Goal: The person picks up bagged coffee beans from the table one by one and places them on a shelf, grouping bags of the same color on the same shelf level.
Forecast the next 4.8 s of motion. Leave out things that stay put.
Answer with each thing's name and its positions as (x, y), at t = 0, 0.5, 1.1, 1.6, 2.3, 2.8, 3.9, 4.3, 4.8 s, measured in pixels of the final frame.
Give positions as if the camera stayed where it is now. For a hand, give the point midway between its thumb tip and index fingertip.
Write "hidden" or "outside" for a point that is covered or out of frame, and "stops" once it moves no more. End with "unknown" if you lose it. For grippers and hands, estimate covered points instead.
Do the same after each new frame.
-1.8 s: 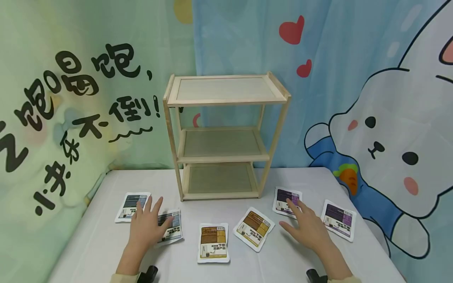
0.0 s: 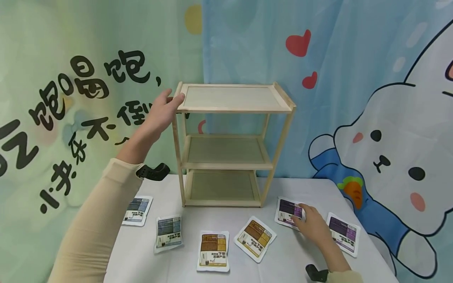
purple and white coffee bag: (290, 212) (290, 213) (289, 212) (290, 208) (294, 193) (300, 181) (246, 102) (220, 84) (204, 86)
right hand: (305, 206) (303, 207) (301, 205) (302, 201) (304, 187) (312, 178) (261, 103) (235, 86) (220, 86)

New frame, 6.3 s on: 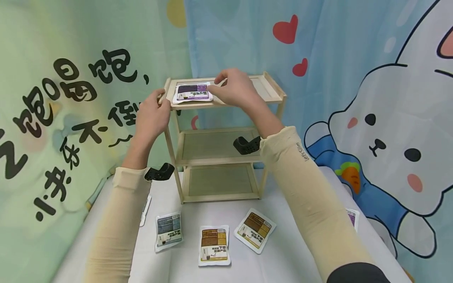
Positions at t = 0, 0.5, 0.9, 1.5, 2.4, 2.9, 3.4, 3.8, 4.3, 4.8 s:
purple and white coffee bag: (352, 219) (352, 219) (352, 219) (352, 219) (352, 219) (339, 221) (337, 216) (333, 201) (327, 179) (322, 137)
right hand: (228, 90) (254, 97) (306, 122) (354, 172) (358, 209) (355, 211) (346, 205) (343, 191) (338, 167) (333, 128)

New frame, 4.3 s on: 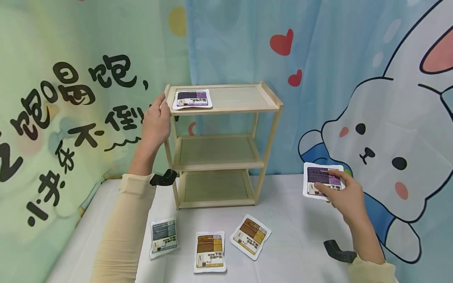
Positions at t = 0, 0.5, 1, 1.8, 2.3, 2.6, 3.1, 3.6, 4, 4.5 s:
purple and white coffee bag: (323, 182) (317, 141) (300, 106) (255, 81) (244, 85) (242, 87) (242, 92) (242, 96) stops
right hand: (331, 173) (326, 135) (311, 101) (266, 81) (256, 85) (255, 86) (257, 88) (268, 97) (270, 93) (274, 104)

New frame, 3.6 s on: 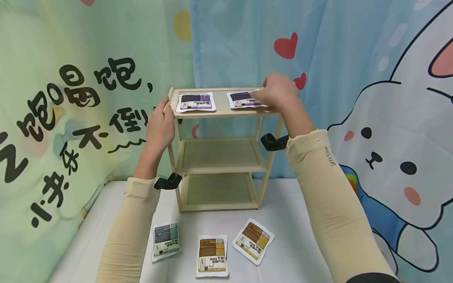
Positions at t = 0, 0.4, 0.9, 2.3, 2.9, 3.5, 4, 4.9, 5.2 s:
yellow-brown and white coffee bag: (253, 241) (253, 241) (253, 241) (253, 241) (253, 241) (250, 237) (248, 233) (244, 204) (236, 194)
right hand: (272, 100) (275, 96) (279, 108) (288, 211) (282, 231) (268, 227) (262, 223) (257, 197) (250, 188)

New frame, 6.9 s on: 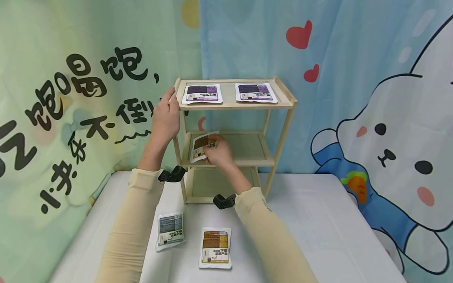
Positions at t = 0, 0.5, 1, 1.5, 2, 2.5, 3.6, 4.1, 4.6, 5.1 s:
yellow-brown and white coffee bag: (215, 248) (215, 248) (215, 248) (215, 248) (215, 248) (215, 248) (215, 247) (213, 245) (232, 210) (245, 173)
right hand: (222, 142) (222, 142) (221, 144) (227, 149) (238, 166) (243, 194) (235, 236) (230, 232) (249, 204) (265, 170)

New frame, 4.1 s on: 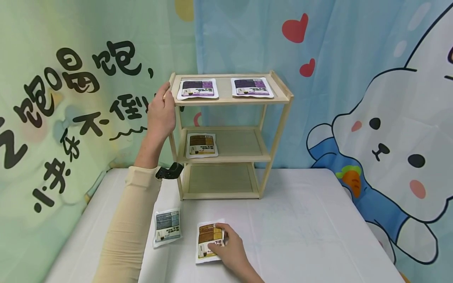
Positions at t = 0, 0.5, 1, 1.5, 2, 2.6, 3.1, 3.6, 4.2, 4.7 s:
yellow-brown and white coffee bag: (211, 241) (229, 206) (242, 169) (243, 148) stops
right hand: (227, 228) (246, 200) (262, 166) (263, 145) (263, 142) (266, 143) (266, 149) (270, 141) (300, 95) (300, 92)

